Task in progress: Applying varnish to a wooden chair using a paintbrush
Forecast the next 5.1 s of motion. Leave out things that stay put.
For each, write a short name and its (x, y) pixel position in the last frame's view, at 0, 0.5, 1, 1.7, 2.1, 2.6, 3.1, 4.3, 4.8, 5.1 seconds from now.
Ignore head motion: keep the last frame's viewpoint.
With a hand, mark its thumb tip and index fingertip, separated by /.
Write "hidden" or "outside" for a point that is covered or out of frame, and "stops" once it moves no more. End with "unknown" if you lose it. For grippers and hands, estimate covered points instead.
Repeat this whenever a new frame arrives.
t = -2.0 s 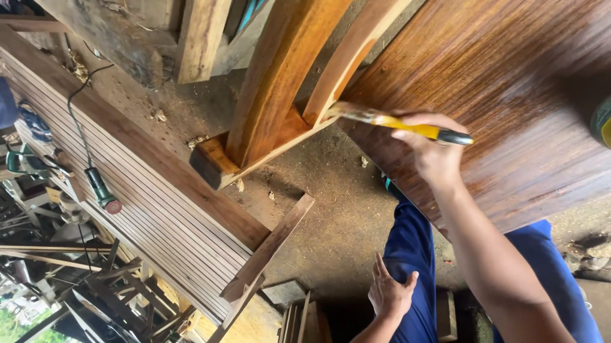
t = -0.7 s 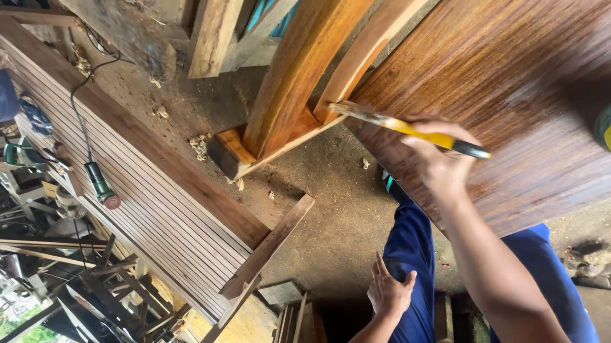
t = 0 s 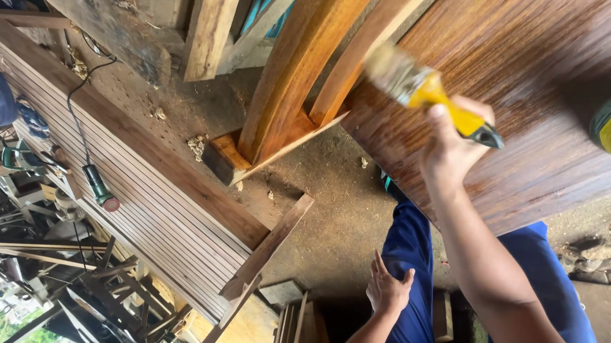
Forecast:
yellow-handled paintbrush: (430, 93) (342, 155) (404, 111) (442, 95) (433, 98) (481, 59) (446, 82) outside outside outside
left hand: (412, 270)/(373, 250) (407, 270)/(369, 252) (403, 264)/(367, 245) (407, 262)/(373, 242) (408, 262)/(373, 241) (409, 263)/(377, 243) (410, 263)/(376, 244) outside/(579, 173) outside outside
right hand: (438, 111)/(457, 104) (328, 158)/(335, 149) (388, 108)/(392, 114) (445, 108)/(462, 103) (438, 114)/(455, 107) (481, 68)/(503, 63) (442, 101)/(460, 96) outside outside unknown

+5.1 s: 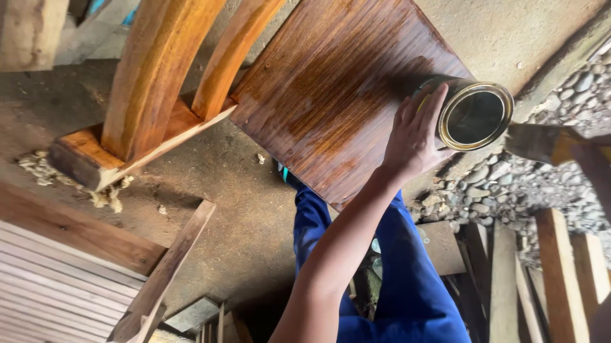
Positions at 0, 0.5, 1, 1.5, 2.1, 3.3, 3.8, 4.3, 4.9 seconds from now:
yellow-handled paintbrush: (486, 114) (382, 72) (380, 26) (392, 10) (418, 20) (382, 37) (372, 30) (354, 51) outside
left hand: (455, 153)/(443, 89) (333, 267)/(285, 248) (311, 233)/(269, 214) (311, 229)/(270, 211) (310, 230)/(271, 211) (311, 234)/(274, 215) (311, 234)/(275, 215) (311, 231)/(274, 212) (307, 231)/(270, 214)

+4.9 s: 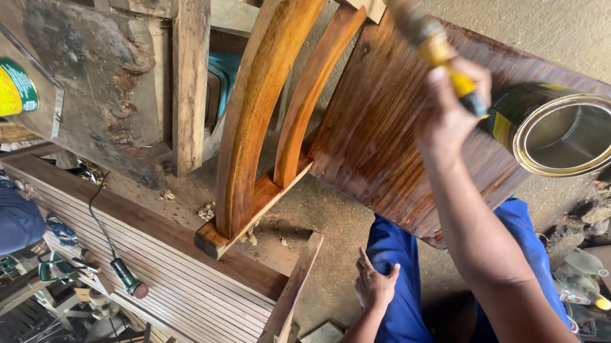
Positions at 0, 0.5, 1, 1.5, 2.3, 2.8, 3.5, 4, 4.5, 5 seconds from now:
yellow-handled paintbrush: (437, 52) (345, 165) (291, 209) outside outside (441, 51) (432, 37) (459, 34) (423, 39) (437, 42)
left hand: (397, 265)/(358, 250) (397, 266)/(358, 250) (393, 272)/(363, 256) (525, 213)/(475, 155) (552, 178)/(505, 115) (406, 290)/(364, 264) (407, 283)/(364, 259) stops
right hand: (419, 81)/(437, 80) (352, 166)/(358, 161) (309, 217)/(293, 210) outside outside (449, 62)/(464, 56) (446, 36)/(455, 46) (467, 31)/(477, 32) (439, 35)/(449, 36) (444, 45)/(460, 40)

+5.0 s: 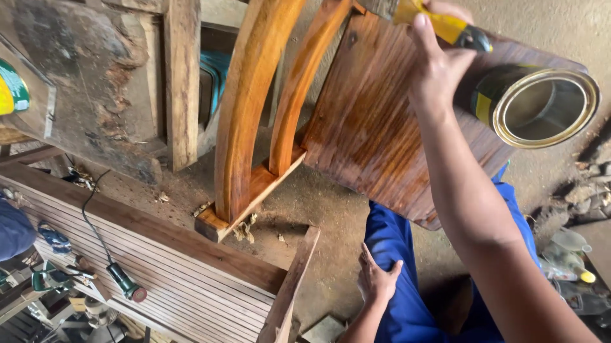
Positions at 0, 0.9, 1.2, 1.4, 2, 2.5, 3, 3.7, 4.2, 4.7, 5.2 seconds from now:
yellow-handled paintbrush: (420, 15) (422, 27) (442, 25) (432, 35) (347, 65) (338, 125) (441, 32) (387, 213) outside (606, 121) outside
left hand: (401, 262)/(361, 245) (399, 261)/(361, 243) (400, 261)/(360, 243) (399, 260)/(360, 244) (395, 260)/(357, 243) (395, 259)/(358, 242) (395, 259)/(358, 244) (393, 266)/(367, 252) (544, 163)/(470, 126) (575, 141)/(489, 102) (557, 139)/(485, 95)
right hand: (427, 17)/(441, 13) (425, 25)/(440, 21) (447, 38)/(467, 27) (430, 50)/(454, 42) (347, 77)/(351, 81) (347, 119)/(338, 121) (440, 30)/(449, 17) (394, 215)/(398, 211) outside (582, 114)/outside outside

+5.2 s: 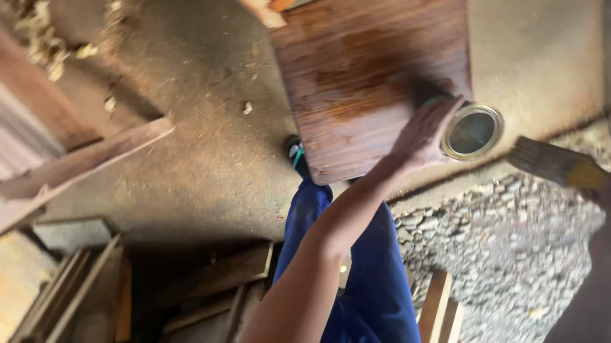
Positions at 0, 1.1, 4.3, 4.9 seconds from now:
yellow-handled paintbrush: (582, 171) (252, 93) hidden (232, 102)
left hand: (452, 163)/(462, 100) (338, 259)/(303, 252) (330, 258)/(300, 252) (326, 259)/(298, 253)
right hand: (583, 177)/(585, 169) (267, 98)/(251, 99) unknown

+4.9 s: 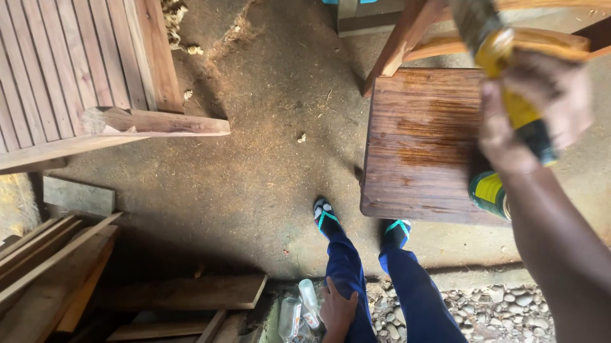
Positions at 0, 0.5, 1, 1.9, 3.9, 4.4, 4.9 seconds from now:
yellow-handled paintbrush: (500, 62) (408, 90) (441, 88) (395, 100) (507, 141) (448, 129) (441, 122)
left hand: (356, 291)/(326, 277) (353, 291)/(325, 277) (351, 287)/(324, 274) (348, 284)/(322, 272) (322, 268)/(334, 270) unknown
right hand: (485, 82)/(494, 71) (406, 96)/(405, 95) (434, 92)/(430, 94) (393, 100)/(389, 104) (507, 138)/(514, 137) (441, 136)/(446, 135) (437, 128)/(444, 128)

